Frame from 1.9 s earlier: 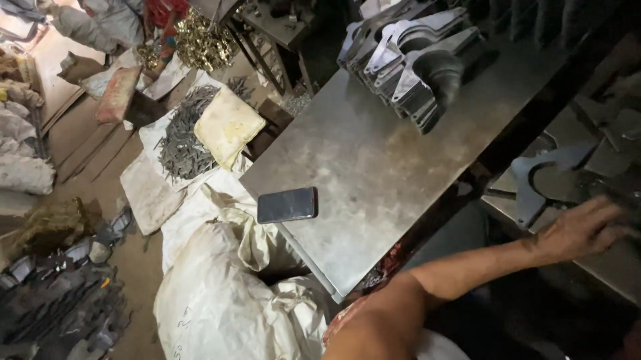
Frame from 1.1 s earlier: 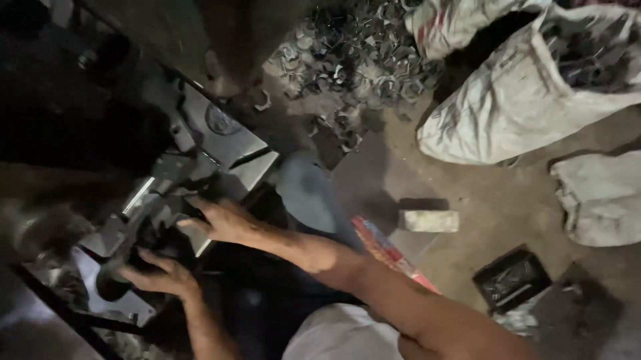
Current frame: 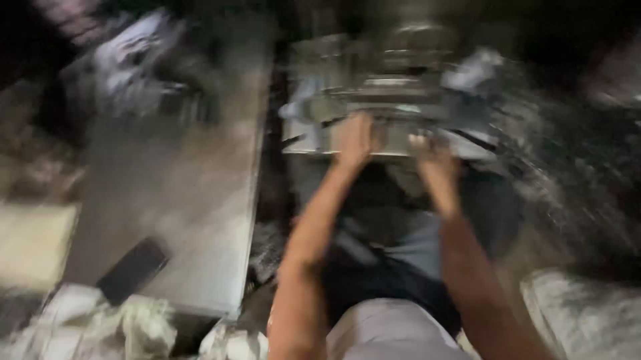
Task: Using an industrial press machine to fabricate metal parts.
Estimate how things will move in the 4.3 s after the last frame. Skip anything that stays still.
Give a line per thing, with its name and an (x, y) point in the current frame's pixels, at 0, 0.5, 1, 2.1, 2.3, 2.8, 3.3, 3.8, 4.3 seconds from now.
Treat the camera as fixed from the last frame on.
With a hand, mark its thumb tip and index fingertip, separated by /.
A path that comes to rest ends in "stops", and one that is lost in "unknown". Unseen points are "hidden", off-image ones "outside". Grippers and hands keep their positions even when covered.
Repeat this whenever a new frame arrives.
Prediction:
flat metal plate with curved notch: (391, 130) hidden hidden (426, 138) hidden hidden hidden hidden hidden
flat metal plate with curved notch: (298, 112) (298, 112) (298, 112) (298, 112) (330, 101) (330, 116) (378, 145) (389, 132) (385, 126)
left hand: (373, 132)/(369, 118) (381, 151)/(372, 130) (390, 154)/(383, 138) (390, 138)/(388, 129) (335, 128)/(318, 108) (329, 124)/(317, 133) (367, 138)/(362, 149) (373, 134)/(379, 142) (385, 165)/(381, 160)

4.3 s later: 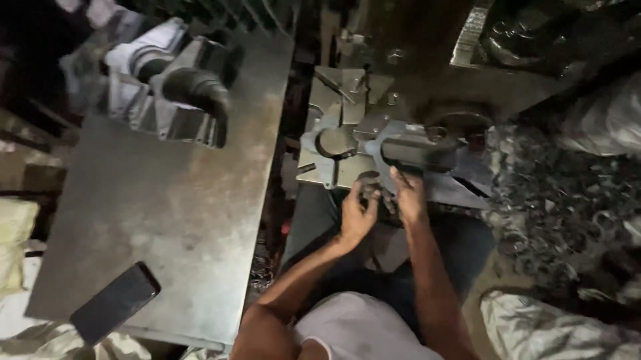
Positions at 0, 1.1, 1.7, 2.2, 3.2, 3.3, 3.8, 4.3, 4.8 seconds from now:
flat metal plate with curved notch: (381, 148) (380, 165) (382, 169) (406, 160) (395, 143) (395, 142) (396, 147) (421, 147) hidden
flat metal plate with curved notch: (311, 141) (311, 141) (311, 141) (311, 141) (311, 141) (311, 141) (311, 141) (323, 136) (374, 164)
left hand: (375, 191)/(371, 184) (382, 170)/(379, 172) (387, 183)/(390, 177) (398, 186)/(410, 171) (387, 153)/(388, 151) (386, 152)/(388, 151) (380, 151)/(383, 148) (308, 136)/(307, 139) (369, 165)/(356, 152)
right hand: (395, 169)/(398, 187) (418, 195)/(406, 191) (405, 178)/(402, 166) (424, 164)/(450, 145) (434, 160)/(435, 150) (433, 165)/(432, 155) (432, 158)/(431, 151) (441, 163)/(444, 158) (402, 197)/(382, 204)

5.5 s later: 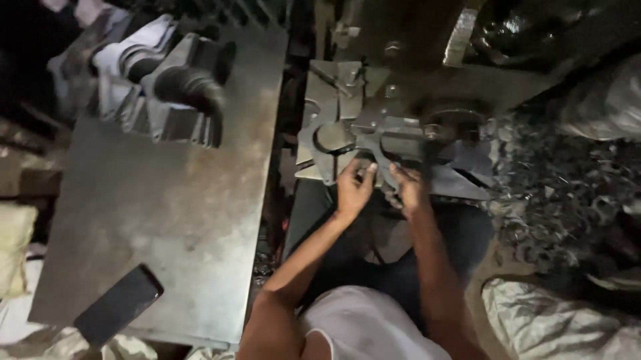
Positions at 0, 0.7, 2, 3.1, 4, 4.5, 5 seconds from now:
flat metal plate with curved notch: (377, 146) (400, 143) (409, 162) (419, 133) (468, 139) hidden hidden
flat metal plate with curved notch: (309, 137) (309, 137) (309, 137) (309, 137) (316, 127) (379, 158) (376, 144)
left hand: (373, 167)/(370, 169) (377, 151)/(380, 137) (393, 179)/(394, 171) (391, 141)/(392, 139) (297, 114)/(298, 120) (374, 156)/(373, 159) (370, 156)/(369, 164)
right hand: (391, 167)/(388, 176) (422, 168)/(417, 169) (421, 159)/(435, 140) (435, 151)/(434, 143) (478, 146)/(494, 145) (395, 180)/(385, 191) (397, 165)/(389, 175)

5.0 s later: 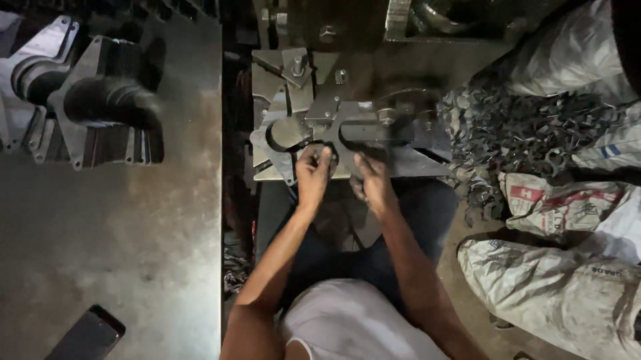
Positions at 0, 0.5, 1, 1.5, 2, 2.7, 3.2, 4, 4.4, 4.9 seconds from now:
flat metal plate with curved notch: (334, 135) (333, 130) (333, 123) (359, 134) (372, 140) (379, 141) (402, 130) (371, 112) (364, 115) (374, 118)
flat metal plate with curved notch: (260, 138) (260, 138) (260, 138) (260, 138) (260, 138) (260, 138) (260, 138) (260, 138) (260, 138) (269, 125)
left hand: (329, 149)/(329, 157) (334, 156)/(332, 157) (330, 157)/(325, 151) (331, 122)/(332, 116) (353, 152)/(357, 143) (357, 172)/(361, 161) (383, 132)/(396, 112) (342, 131)/(341, 125) (339, 131)/(340, 125) (247, 118)/(235, 112)
right hand: (357, 156)/(351, 166) (355, 148)/(354, 161) (359, 134)/(346, 141) (386, 142)/(374, 134) (374, 154)/(368, 147) (381, 142)/(380, 129) (390, 139)/(406, 131) (394, 131)/(393, 121) (393, 131)/(389, 124) (375, 127)/(381, 125)

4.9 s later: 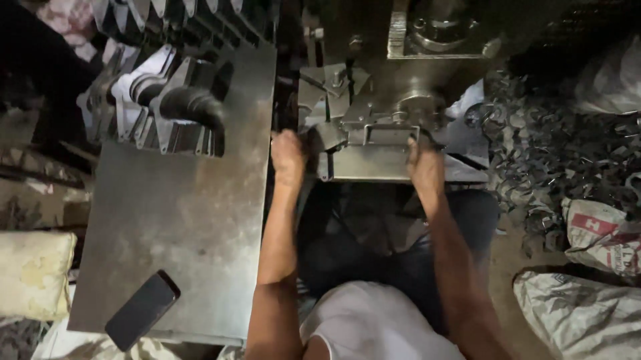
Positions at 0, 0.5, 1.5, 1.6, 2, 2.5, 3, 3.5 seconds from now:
flat metal plate with curved notch: (311, 142) (353, 140) (356, 140) (385, 161) (386, 145) (391, 160) (402, 158) (413, 143)
left hand: (293, 137)/(283, 132) (341, 151)/(330, 140) (359, 164)/(350, 156) (362, 166)/(346, 150) (370, 140)/(369, 134) (378, 169)/(379, 166) (382, 183)/(392, 165) (390, 157)/(381, 137)
right hand: (409, 141)/(416, 140) (424, 176)/(426, 190) (388, 152)/(376, 163) (409, 154)/(379, 166) (417, 147)/(404, 144) (401, 165)/(396, 157) (404, 161)/(426, 137) (413, 171)/(432, 156)

